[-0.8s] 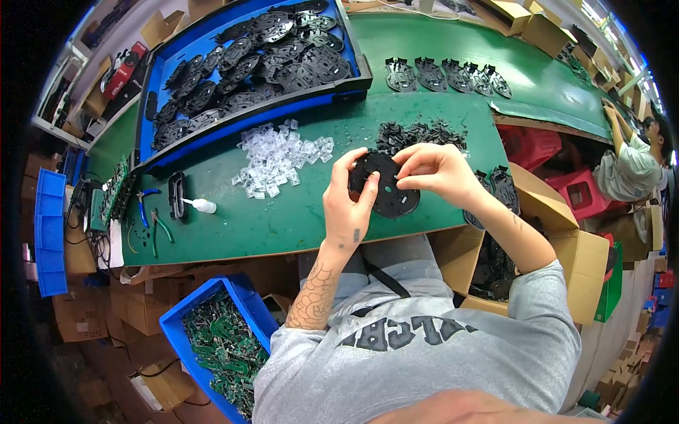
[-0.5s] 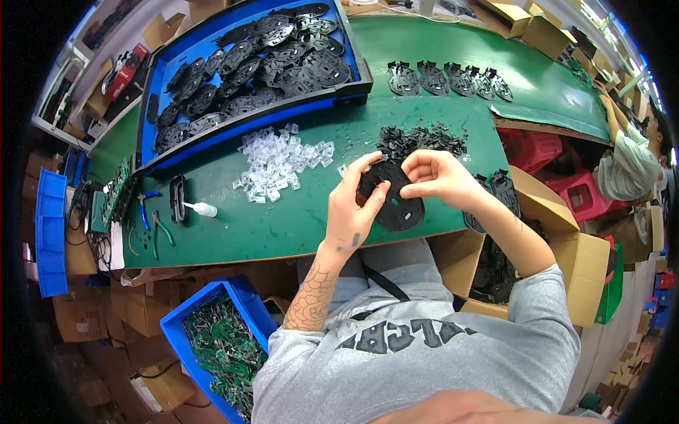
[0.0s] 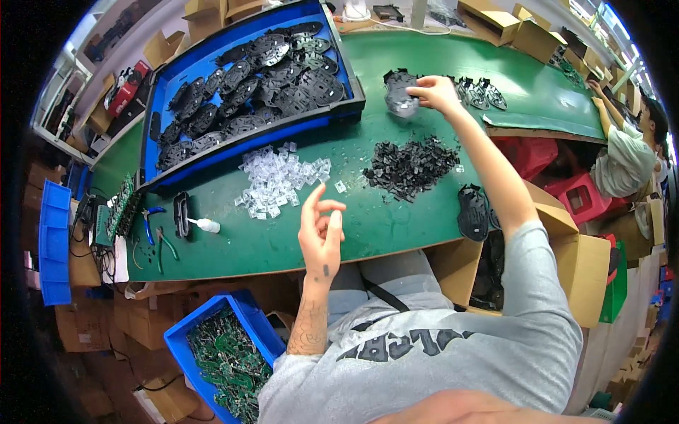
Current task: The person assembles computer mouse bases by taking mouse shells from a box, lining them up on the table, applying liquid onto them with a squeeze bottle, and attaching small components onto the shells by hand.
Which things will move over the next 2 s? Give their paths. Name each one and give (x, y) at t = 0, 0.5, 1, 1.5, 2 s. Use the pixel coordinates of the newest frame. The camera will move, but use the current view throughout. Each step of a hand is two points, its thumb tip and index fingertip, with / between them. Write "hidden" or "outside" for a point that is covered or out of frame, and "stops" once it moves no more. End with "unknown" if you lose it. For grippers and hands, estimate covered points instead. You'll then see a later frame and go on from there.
black plastic mouse base: (401, 93) (373, 94) (379, 96) stops
black plastic mouse base: (473, 212) (473, 212) (473, 212) (456, 223) (453, 228)
small black plastic component: hidden hidden hidden (397, 133) (424, 136)
left hand: (338, 214)/(322, 188) (341, 271)/(338, 251) (435, 259)/(447, 243) (448, 254)/(463, 237) (447, 218)/(445, 197)
right hand: (405, 90)/(412, 86) (377, 94)/(387, 89) (398, 113)/(397, 108) (403, 139)/(402, 133) (428, 142)/(431, 137)

